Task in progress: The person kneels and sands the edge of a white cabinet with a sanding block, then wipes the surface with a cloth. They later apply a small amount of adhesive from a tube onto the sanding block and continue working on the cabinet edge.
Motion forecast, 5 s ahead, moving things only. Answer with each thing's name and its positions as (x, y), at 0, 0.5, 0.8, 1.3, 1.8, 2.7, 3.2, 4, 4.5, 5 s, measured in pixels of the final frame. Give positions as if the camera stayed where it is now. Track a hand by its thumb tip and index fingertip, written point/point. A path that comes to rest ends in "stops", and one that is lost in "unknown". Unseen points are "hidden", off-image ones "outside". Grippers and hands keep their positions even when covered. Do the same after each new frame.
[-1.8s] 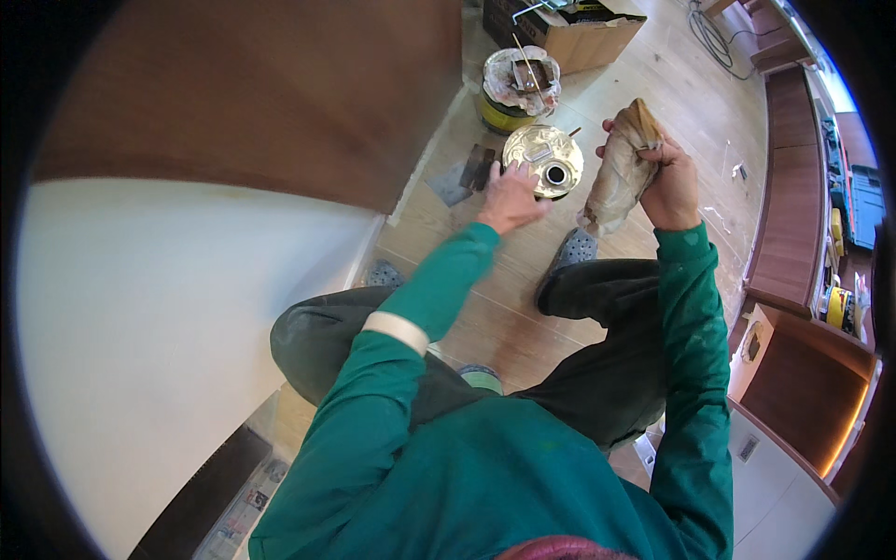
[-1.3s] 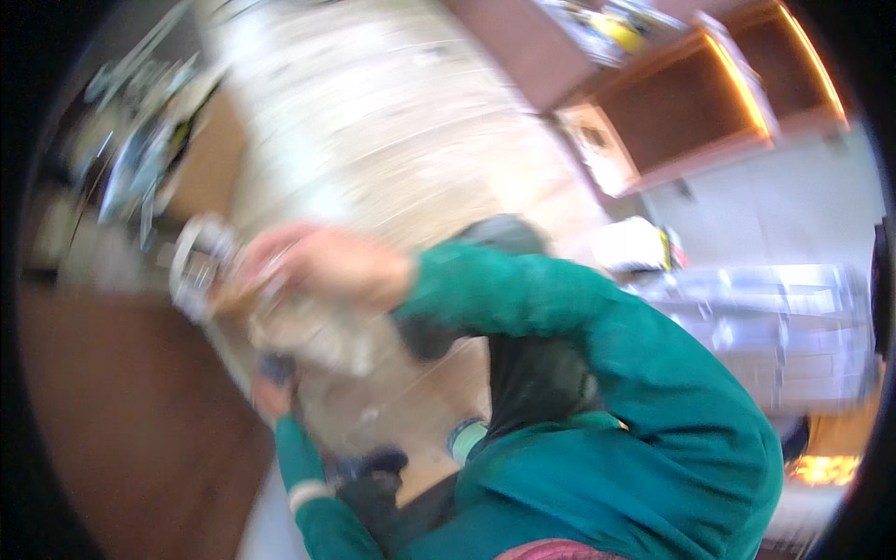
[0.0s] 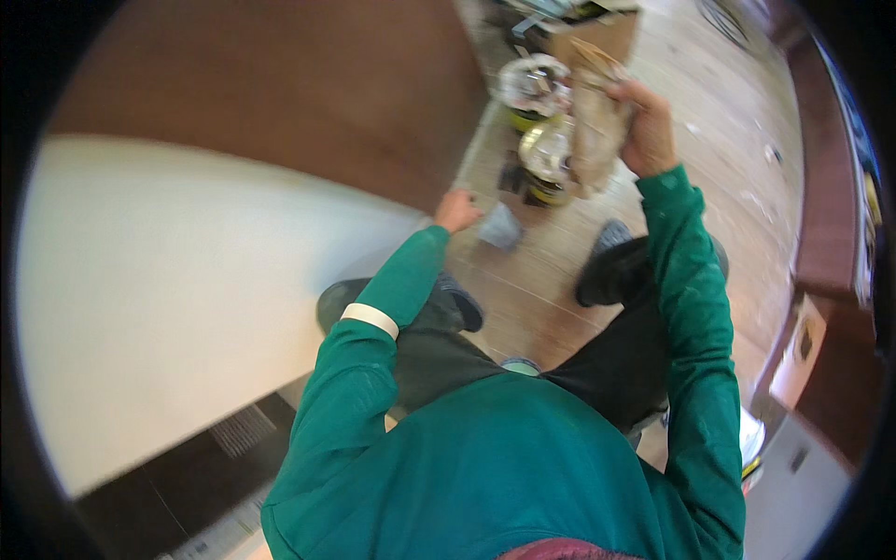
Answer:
stained beige cloth: (595, 119) (435, 198) (330, 208) (305, 150) (177, 96) (197, 128) (122, 105) (600, 222) (633, 260) (772, 281)
left hand: (479, 214)/(471, 200) (415, 248)/(397, 234) (408, 254)/(393, 250) (407, 260)/(394, 247) (406, 259)/(392, 255) (408, 267)/(393, 256) (405, 261)/(390, 249) (412, 275)/(397, 251) (429, 311)/(392, 269) (462, 475)/(444, 427)
right hand: (611, 86)/(582, 63) (412, 162)/(403, 144) (299, 168)/(303, 155) (281, 149)/(297, 138) (160, 115)/(178, 100) (166, 132)/(184, 115) unknown

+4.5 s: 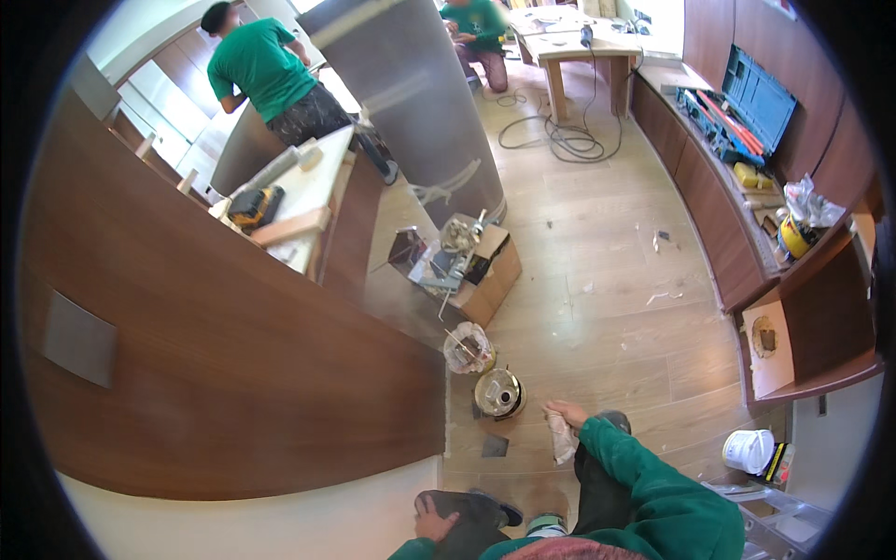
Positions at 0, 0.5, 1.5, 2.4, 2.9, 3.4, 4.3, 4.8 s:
stained beige cloth: (561, 437) (618, 425) (610, 375) (556, 412) (538, 449) (584, 407) (625, 408) (620, 397)
left hand: (457, 514)/(426, 498) outside unknown
right hand: (548, 402)/(545, 410) (612, 371)/(602, 381) (598, 322)/(591, 331) (539, 338)/(532, 344) (518, 380)/(506, 377) (568, 359)/(558, 355) (604, 361)/(599, 366) (606, 345)/(603, 356)

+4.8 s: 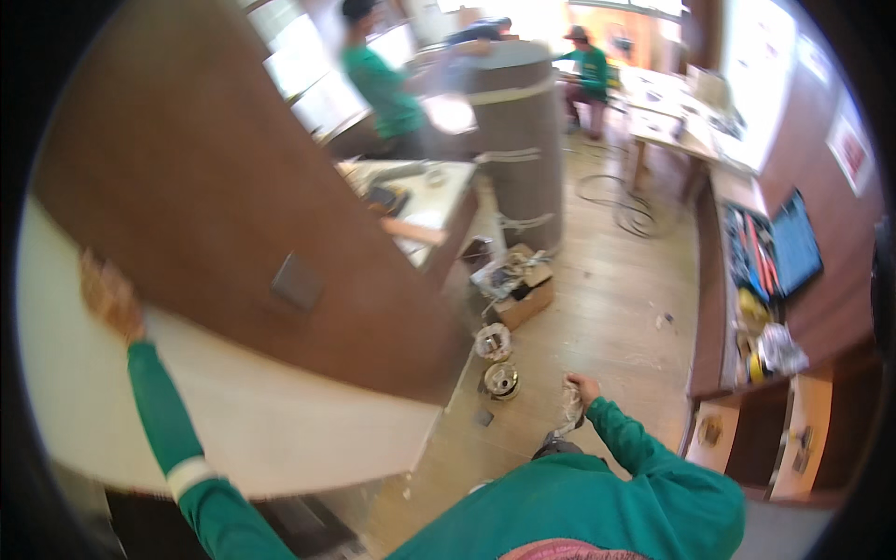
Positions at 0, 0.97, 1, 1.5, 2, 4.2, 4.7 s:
stained beige cloth: (570, 407) (213, 323) (211, 322) (188, 305) (206, 310) (507, 425) (483, 417)
left hand: (111, 254)/(95, 241) (97, 236)/(72, 198) (98, 235)/(72, 198) (97, 236)/(71, 201) (97, 237)/(70, 203) (115, 242)/(115, 248) (334, 386)/(330, 378)
right hand: (575, 375)/(571, 381) (180, 296)/(186, 283) (181, 295)/(186, 282) (152, 272)/(162, 262) (163, 278)/(175, 265) (496, 389)/(500, 387) (475, 392)/(477, 387)

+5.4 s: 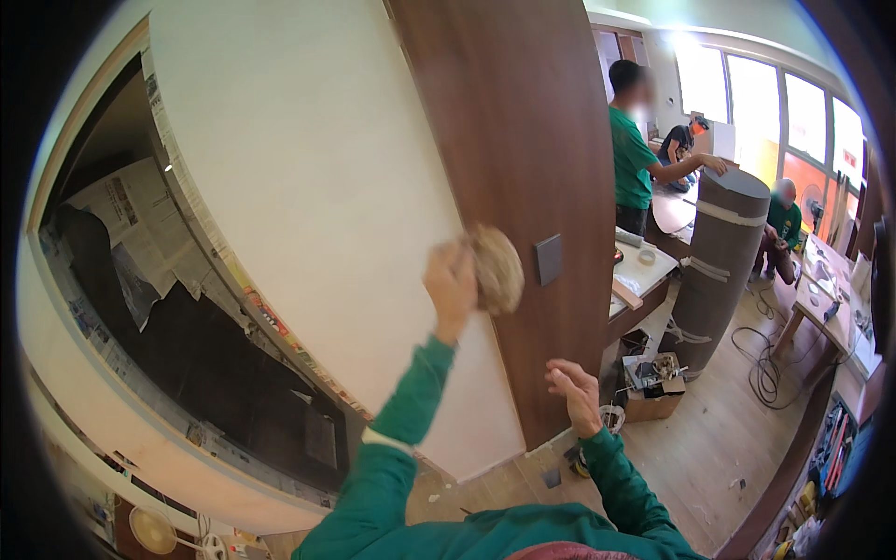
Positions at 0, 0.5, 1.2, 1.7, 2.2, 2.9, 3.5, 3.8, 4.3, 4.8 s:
stained beige cloth: (496, 269) (430, 83) (413, 49) (411, 49) (427, 93) (455, 136) (467, 163) (496, 287) (506, 301) (491, 212)
left hand: (465, 253)/(461, 239) (414, 57)/(396, 49) (390, 24)/(382, 34) (391, 23)/(381, 37) (401, 68)/(386, 80) (423, 107)/(410, 120) (443, 147)/(435, 155) (480, 274)/(474, 265) (494, 300)/(485, 289) (479, 222)/(472, 214)
right hand: (556, 372)/(550, 365) (602, 435)/(598, 435) (604, 442)/(600, 443) (609, 439)/(605, 440) (611, 452)/(609, 452) (626, 465)/(623, 466) (626, 462)/(624, 463) (626, 471)/(624, 472) (629, 472)/(629, 472) (616, 474)/(616, 474)

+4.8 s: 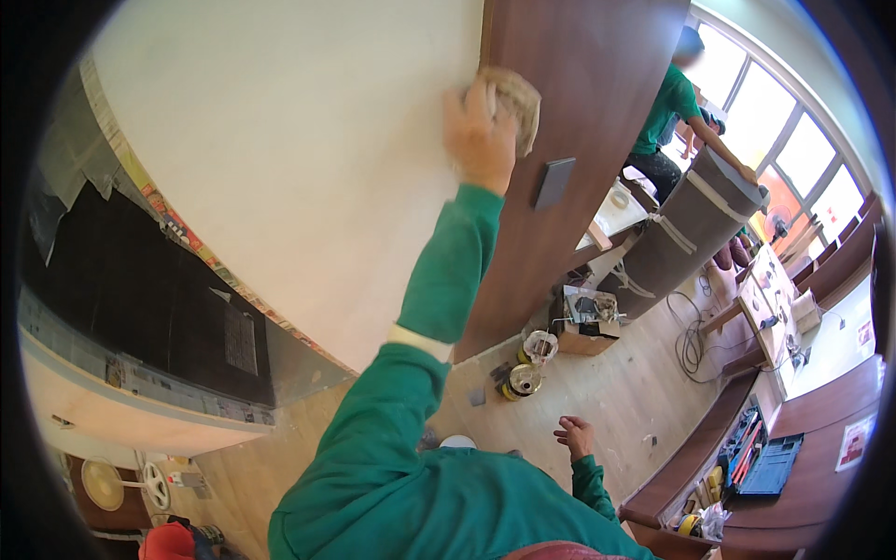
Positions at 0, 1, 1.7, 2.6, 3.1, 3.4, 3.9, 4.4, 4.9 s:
stained beige cloth: (514, 111) (504, 151) (484, 226) (487, 82) outside (468, 90) (543, 263) (579, 231) outside
left hand: (492, 117)/(487, 105) (478, 117)/(470, 112) (462, 191)/(456, 190) (471, 22)/(449, 23) unknown
right hand: (563, 420)/(561, 419) (559, 401)/(555, 401) (524, 449)/(523, 454) (528, 445)/(527, 443) (550, 451)/(542, 447) (551, 415)/(547, 408) (564, 252)/(560, 225) (596, 194)/(588, 170) unknown

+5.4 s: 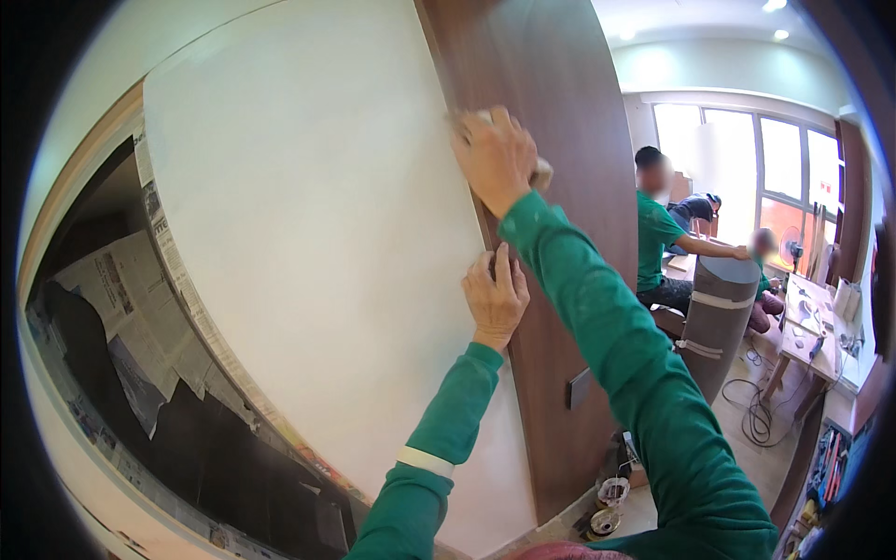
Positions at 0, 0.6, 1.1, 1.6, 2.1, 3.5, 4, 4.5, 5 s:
stained beige cloth: (536, 174) (534, 111) outside outside outside (477, 112) (601, 278) (662, 521) (622, 494)
left hand: (512, 264)/(503, 245) (522, 265)/(512, 245) (532, 267)/(524, 250) (534, 267)/(527, 250) (528, 267)/(520, 252) (527, 271)/(520, 258) (523, 269)/(507, 253) (538, 366)/(527, 350) (580, 511)/(575, 496)
right hand: (459, 126)/(462, 114) (452, 81)/(454, 71) outside outside outside (451, 60)/(459, 55) (592, 231)/(591, 222) (665, 489)/(666, 495) (616, 473)/(617, 472)

